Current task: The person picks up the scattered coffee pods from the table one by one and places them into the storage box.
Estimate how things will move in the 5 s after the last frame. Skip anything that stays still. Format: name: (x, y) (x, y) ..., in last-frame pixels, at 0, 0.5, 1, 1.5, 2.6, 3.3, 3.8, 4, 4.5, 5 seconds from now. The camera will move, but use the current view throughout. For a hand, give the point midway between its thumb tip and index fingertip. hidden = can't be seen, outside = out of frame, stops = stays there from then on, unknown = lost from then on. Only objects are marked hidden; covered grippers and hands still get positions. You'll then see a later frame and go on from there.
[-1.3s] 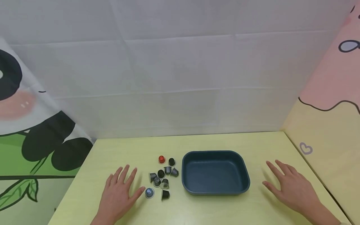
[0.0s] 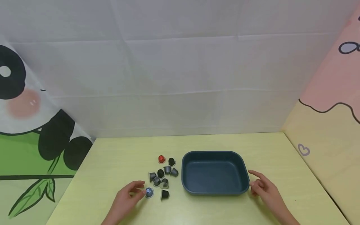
blue coffee pod: (149, 193) (149, 193) (149, 192) (149, 192) (149, 191) (154, 185) (160, 179) (163, 177) (172, 173) (186, 165)
left hand: (142, 186) (144, 186) (146, 189) (145, 192) (146, 191) (150, 183) (157, 178) (159, 176) (168, 172) (182, 164)
right hand: (243, 176) (238, 179) stops

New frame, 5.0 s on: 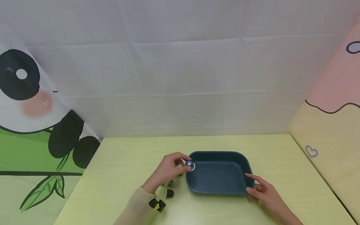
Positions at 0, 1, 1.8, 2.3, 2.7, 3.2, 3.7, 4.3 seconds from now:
blue coffee pod: (190, 165) (220, 157) (232, 160) (235, 169) (236, 171) stops
left hand: (186, 164) (215, 157) (225, 160) (229, 168) (230, 170) (231, 165) (234, 158) (223, 154)

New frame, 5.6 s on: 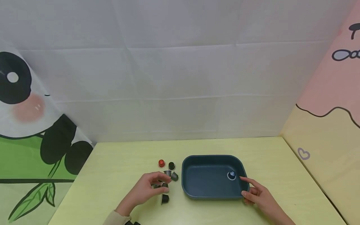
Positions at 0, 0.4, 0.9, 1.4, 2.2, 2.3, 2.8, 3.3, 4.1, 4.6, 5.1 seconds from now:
black coffee pod: (165, 199) (165, 199) (165, 200) (166, 202) (168, 200) (169, 199) (169, 188) (176, 177) (197, 161) (212, 155) (225, 156)
left hand: (164, 183) (160, 193) (162, 202) (162, 202) (165, 201) (165, 199) (166, 188) (173, 177) (194, 162) (209, 157) (220, 157)

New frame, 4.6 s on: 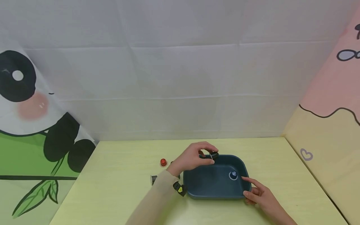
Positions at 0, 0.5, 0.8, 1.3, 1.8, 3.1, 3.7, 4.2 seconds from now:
black coffee pod: (214, 155) (227, 156) (228, 159) (227, 163) (228, 168) (229, 170) (228, 169) (227, 168)
left hand: (211, 156) (222, 157) (224, 159) (223, 164) (223, 169) (224, 170) (229, 163) (226, 155)

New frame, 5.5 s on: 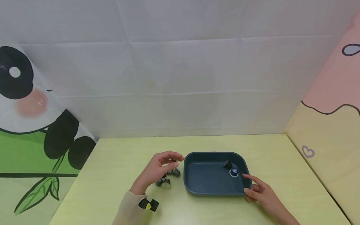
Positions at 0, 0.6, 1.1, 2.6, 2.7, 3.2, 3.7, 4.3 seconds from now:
dark gray coffee pod: (167, 183) (167, 183) (167, 183) (173, 178) (174, 177) (182, 171) (196, 164) (211, 158)
left hand: (176, 160) (165, 175) (165, 179) (172, 176) (174, 176) (182, 170) (196, 163) (210, 158)

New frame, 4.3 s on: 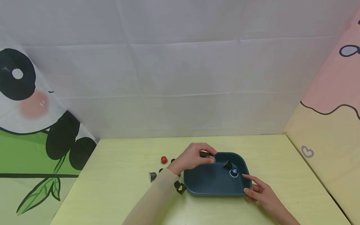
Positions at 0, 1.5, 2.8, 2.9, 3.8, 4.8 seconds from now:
dark gray coffee pod: (210, 158) (223, 171) (222, 174) stops
left hand: (210, 158) (222, 171) (224, 169) (225, 167) (211, 156) (174, 166)

